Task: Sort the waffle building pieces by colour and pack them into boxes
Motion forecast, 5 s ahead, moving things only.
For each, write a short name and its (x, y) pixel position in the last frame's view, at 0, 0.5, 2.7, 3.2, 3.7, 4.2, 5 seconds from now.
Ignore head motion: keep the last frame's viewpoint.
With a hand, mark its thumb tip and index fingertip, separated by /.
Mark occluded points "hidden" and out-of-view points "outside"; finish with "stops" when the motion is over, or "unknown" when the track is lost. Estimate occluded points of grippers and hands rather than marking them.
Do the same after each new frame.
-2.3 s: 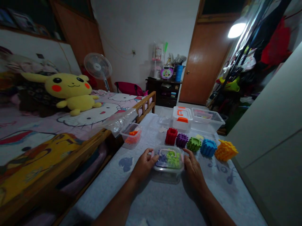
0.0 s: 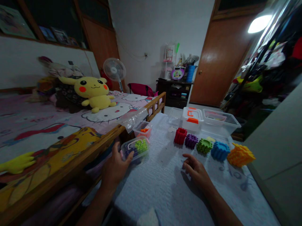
shallow clear plastic container: (175, 118) (175, 118) hidden (175, 100) (188, 169) (185, 165) (184, 165)
thin clear plastic lid: (175, 115) (175, 115) hidden (176, 98) (190, 165) (187, 159) (188, 160)
left hand: (131, 151)/(119, 143) (140, 154)/(134, 139) unknown
right hand: (184, 163)/(182, 157) (184, 164)/(182, 157) (183, 164)/(181, 158) (185, 165)/(181, 159) (195, 160)/(195, 163) (205, 153)/(207, 159) (205, 153)/(209, 157)

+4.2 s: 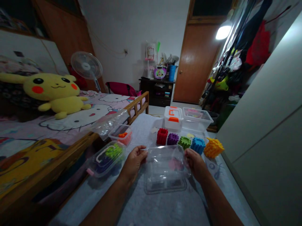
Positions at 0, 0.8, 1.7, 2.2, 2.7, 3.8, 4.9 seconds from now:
thin clear plastic lid: (166, 161) (167, 162) (204, 194) (200, 196) (201, 192) (204, 193) (204, 193)
stack of red waffle pieces: (162, 134) (162, 134) (162, 134) (162, 134) (162, 134) (164, 133) (170, 148)
left hand: (148, 152)/(145, 148) (143, 152)/(145, 145) (146, 158)/(146, 148) (146, 158)/(146, 148) (146, 158)/(147, 149) (160, 145)/(168, 130) (164, 153)/(172, 149)
right hand: (184, 151)/(186, 157) (184, 151)/(188, 154) (202, 167)/(198, 165) (175, 152)/(175, 156) (186, 154)/(191, 162) (215, 167)/(218, 171) (208, 163)/(209, 166)

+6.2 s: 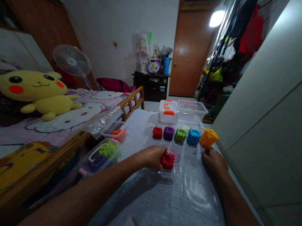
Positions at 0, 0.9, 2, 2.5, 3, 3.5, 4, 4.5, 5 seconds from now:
thin clear plastic lid: (201, 183) (201, 183) (201, 183) (201, 183) (201, 183) (201, 183) (200, 186) (193, 181) (166, 166)
stack of red waffle pieces: (157, 133) (158, 133) (160, 147) (159, 160) (158, 159) stops
left hand: (161, 172)/(165, 158) (155, 139)/(161, 126) (154, 154)/(160, 145) (156, 167)/(159, 159) (155, 167)/(160, 152) (155, 162)/(159, 150) (170, 220)/(175, 188) outside/(182, 205) (144, 152)/(141, 146)
right hand: (203, 153)/(204, 155) (204, 153)/(204, 155) (203, 152)/(204, 155) (204, 153)/(204, 155) (204, 157)/(204, 160) (202, 161)/(200, 162) (205, 164)/(201, 162) (205, 162)/(206, 162) (188, 157)/(193, 161)

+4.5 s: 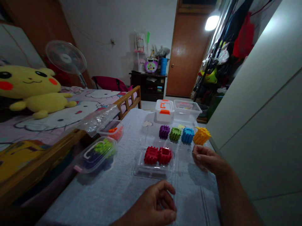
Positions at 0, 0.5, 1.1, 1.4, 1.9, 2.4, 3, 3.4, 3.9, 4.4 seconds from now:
shallow clear plastic container: (155, 161) (155, 161) (155, 161) (155, 161) (155, 161) (155, 161) (143, 140) (139, 128) (135, 121) (135, 121)
thin clear plastic lid: (184, 175) (161, 161) (156, 154) (156, 155) (155, 156) (155, 157) (142, 136) (139, 123) (135, 117) (135, 117)
stack of red waffle pieces: (164, 156) (164, 156) (164, 156) (164, 156) (164, 156) (164, 155) (145, 131) (140, 121) (136, 117) (136, 116)
stack of red waffle pieces: (151, 155) (151, 155) (151, 155) (151, 155) (151, 155) (151, 155) (140, 141) (140, 128) (137, 122) (137, 121)
left hand: (177, 221)/(174, 197) (139, 148)/(137, 143) (141, 145)/(138, 137) (140, 145)/(138, 141) (141, 146)/(137, 149) (140, 148)/(136, 152) (129, 142)/(125, 149) (132, 128)/(131, 134) (132, 121)/(131, 127) (136, 124)/(134, 127)
right hand: (197, 157)/(198, 158) (182, 153)/(186, 157) (171, 153)/(179, 164) (170, 156)/(178, 166) (171, 158)/(176, 162) (171, 156)/(177, 161) (171, 154)/(172, 156) stops

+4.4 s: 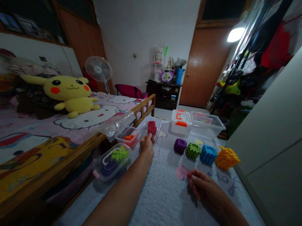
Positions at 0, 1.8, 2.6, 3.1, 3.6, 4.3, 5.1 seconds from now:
clear box with orange latches: (181, 124) (181, 123) (186, 136) (188, 187) (183, 184) (173, 189) (163, 186)
clear lid with orange handle: (181, 117) (181, 116) (185, 131) (187, 177) (181, 175) (170, 180) (168, 180)
right hand: (191, 177)/(190, 178) (186, 132)/(183, 124) (197, 141)/(196, 140) (211, 167)/(209, 165) (204, 168)/(202, 167) (200, 172)/(191, 168) (200, 173)/(198, 168)

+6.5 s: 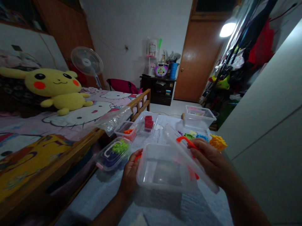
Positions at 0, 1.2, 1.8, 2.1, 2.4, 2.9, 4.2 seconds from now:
clear lid with orange handle: (190, 155) hidden (213, 186) stops

